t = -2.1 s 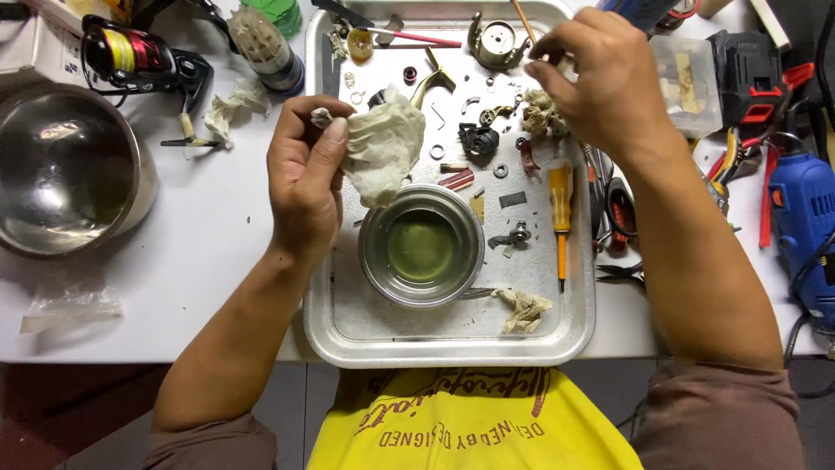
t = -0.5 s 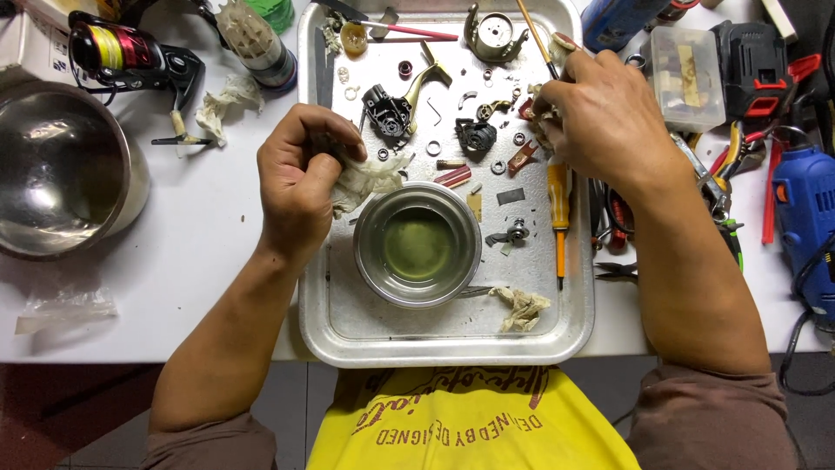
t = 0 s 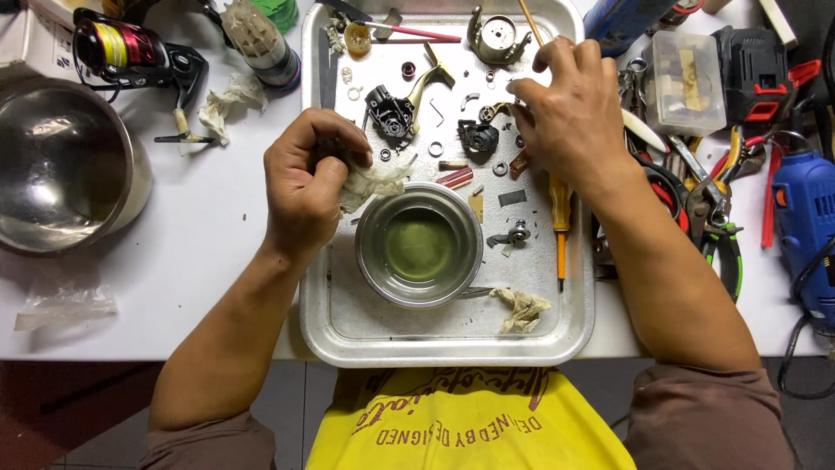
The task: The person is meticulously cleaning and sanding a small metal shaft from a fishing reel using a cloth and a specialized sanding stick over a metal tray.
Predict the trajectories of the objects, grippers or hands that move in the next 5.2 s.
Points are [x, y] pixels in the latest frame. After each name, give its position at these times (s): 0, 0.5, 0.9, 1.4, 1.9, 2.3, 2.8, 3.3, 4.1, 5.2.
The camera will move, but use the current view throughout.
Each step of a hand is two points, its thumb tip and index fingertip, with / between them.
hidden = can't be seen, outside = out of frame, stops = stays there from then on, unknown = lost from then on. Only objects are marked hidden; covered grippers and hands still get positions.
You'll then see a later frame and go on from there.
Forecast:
crumpled white wiping cloth: [372, 181] [373, 183] [329, 155] [423, 157] [541, 269] [526, 285] stops
small shiny metal reel part: [493, 112] [497, 104] [484, 120] [442, 238] [539, 288] [495, 218] [428, 183] [436, 176] [430, 210] [418, 244]
long wooden-handled brush: [531, 23] [531, 23] [531, 23] [531, 23] [531, 23] [531, 23] [531, 23] [531, 23] [531, 23] [560, 82]
left hand: [339, 167]/[361, 153] [347, 170]/[368, 153] [308, 139]/[329, 111] [391, 227]/[405, 142] [387, 201]/[403, 155] [426, 223]/[418, 189] [432, 202]/[424, 163] [418, 200]/[429, 184] [427, 233]/[407, 206] [402, 261]/[406, 247]
right hand: [512, 108]/[524, 91] [511, 100]/[530, 85] [490, 125]/[504, 113] [457, 238]/[447, 217] [557, 284]/[558, 280] [506, 225]/[492, 212] [433, 196]/[429, 193] [445, 197]/[450, 200] [443, 225]/[444, 186] [564, 95]/[588, 92]

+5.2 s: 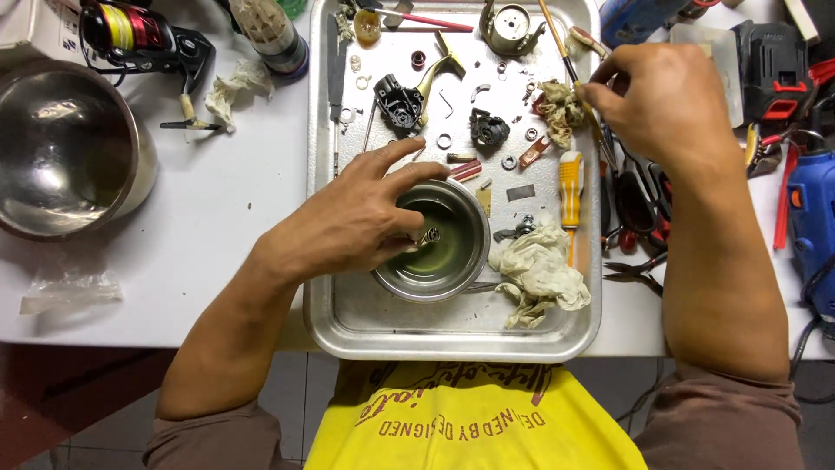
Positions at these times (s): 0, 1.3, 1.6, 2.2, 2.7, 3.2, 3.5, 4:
long wooden-handled brush: [574, 76] [580, 151] [588, 161] [592, 156] [588, 153] [595, 186] [584, 177] [575, 156]
right hand: [578, 89]/[603, 86] [465, 233]/[463, 226] [458, 242]/[451, 225] [457, 244]/[453, 231] [456, 244]/[454, 229] [455, 253]/[451, 243] [450, 244]/[451, 231] [454, 237]/[450, 226]

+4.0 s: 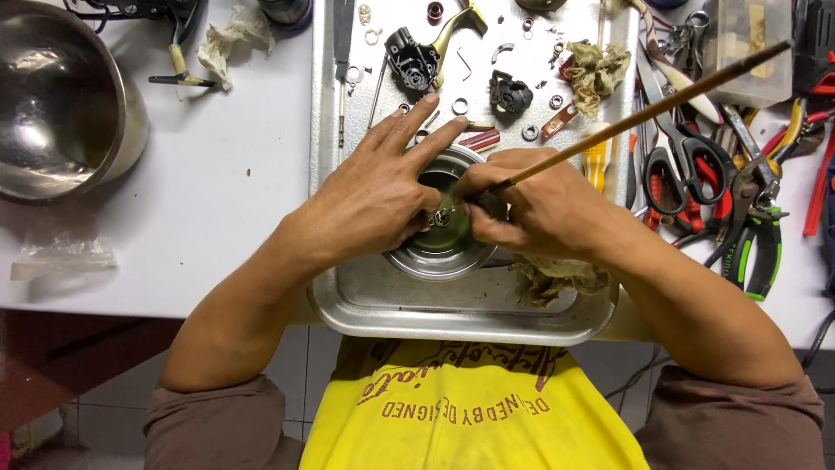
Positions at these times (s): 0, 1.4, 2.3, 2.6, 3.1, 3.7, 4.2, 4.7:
long wooden-handled brush: [618, 127] [609, 135] [625, 158] [633, 180] [639, 187] [627, 227] [622, 184] [641, 136]
right hand: [468, 214]/[464, 202] [467, 226]/[468, 213] [474, 228]/[466, 214] [475, 229]/[467, 211] [477, 230]/[469, 210] [480, 237]/[482, 210] [475, 233]/[471, 218] [478, 217]/[468, 207]

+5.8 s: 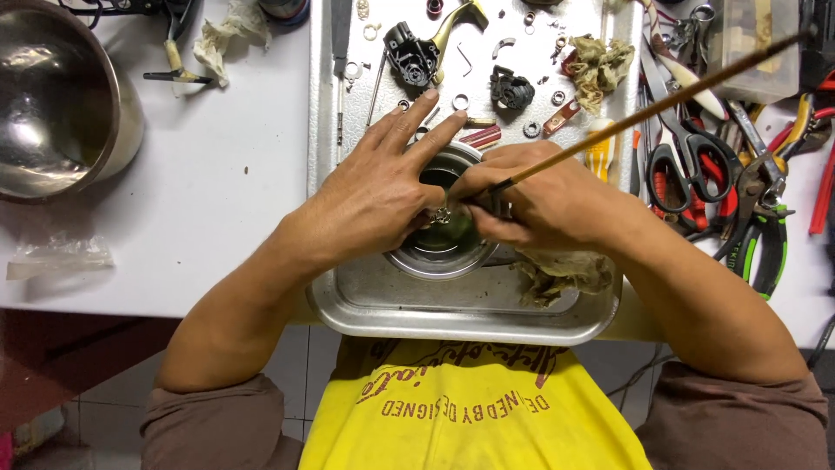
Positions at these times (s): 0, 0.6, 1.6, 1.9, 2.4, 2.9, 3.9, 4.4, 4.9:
long wooden-handled brush: [629, 121] [624, 108] [555, 81] [548, 84] [558, 88] [575, 93] [591, 96] [624, 115] [638, 133]
right hand: [468, 216]/[460, 200] [464, 214]/[459, 200] [461, 191]/[459, 190] [455, 191]/[452, 188] [463, 197]/[464, 196] [464, 189]/[466, 198] [466, 193]/[466, 197] [471, 213]/[464, 196] [474, 210]/[468, 197]

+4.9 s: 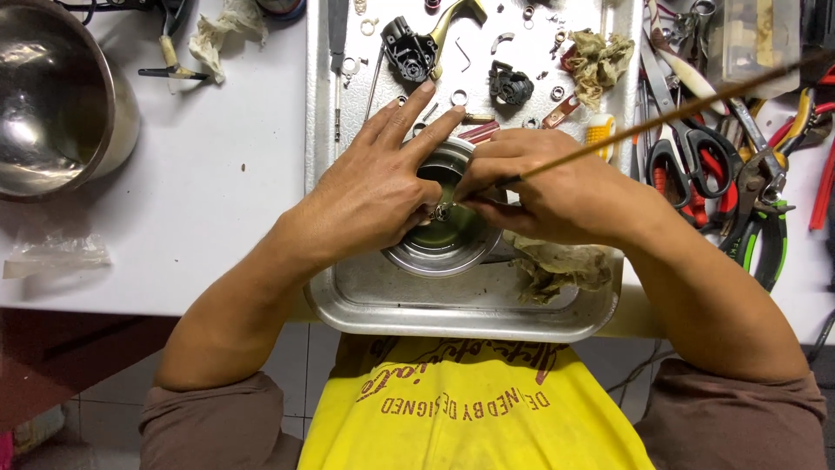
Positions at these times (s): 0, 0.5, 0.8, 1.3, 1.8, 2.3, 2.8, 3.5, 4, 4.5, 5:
long wooden-handled brush: [637, 129] [628, 134] [628, 115] [640, 105] [627, 116] [628, 103] [619, 118] [612, 115] [615, 165] [622, 88] [625, 121]
right hand: [472, 207]/[466, 195] [451, 206]/[483, 192] [451, 199]/[487, 192] [468, 211]/[463, 194] [461, 213]/[462, 200] [472, 206]/[470, 192] [470, 207]/[472, 196] [468, 213]/[469, 197] [471, 216]/[463, 202] [469, 203]/[466, 186] [466, 213]/[462, 199]

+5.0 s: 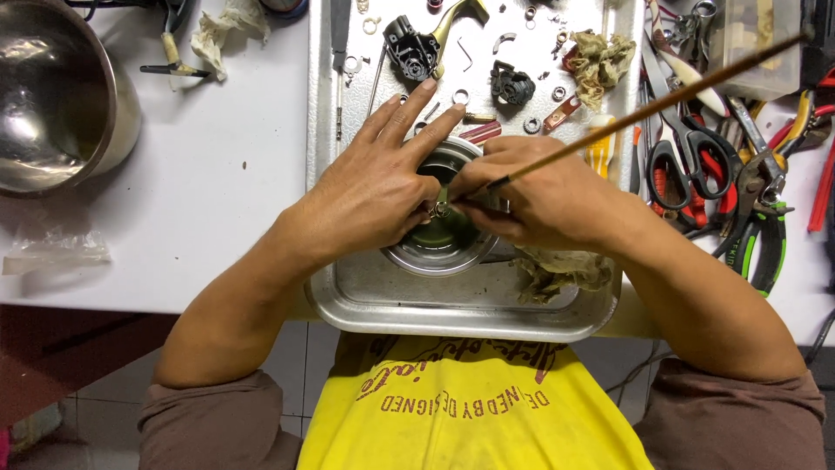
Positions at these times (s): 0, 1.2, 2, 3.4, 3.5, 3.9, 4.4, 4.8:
long wooden-handled brush: [626, 121] [609, 158] [601, 156] [596, 135] [595, 123] [605, 121] [602, 135] [591, 113]
left hand: [424, 215]/[406, 216] [426, 210]/[419, 212] [429, 214]/[422, 209] [424, 211]/[427, 205] [423, 211]/[424, 205] [428, 210]/[423, 208] [428, 210]/[430, 204] [429, 209]/[411, 212]
right hand: [467, 212]/[463, 198] [458, 219]/[453, 202] [460, 212]/[453, 196] [455, 211]/[452, 196] [456, 213]/[451, 198] [447, 208]/[446, 195] [445, 212]/[450, 201] [439, 207]/[453, 201]

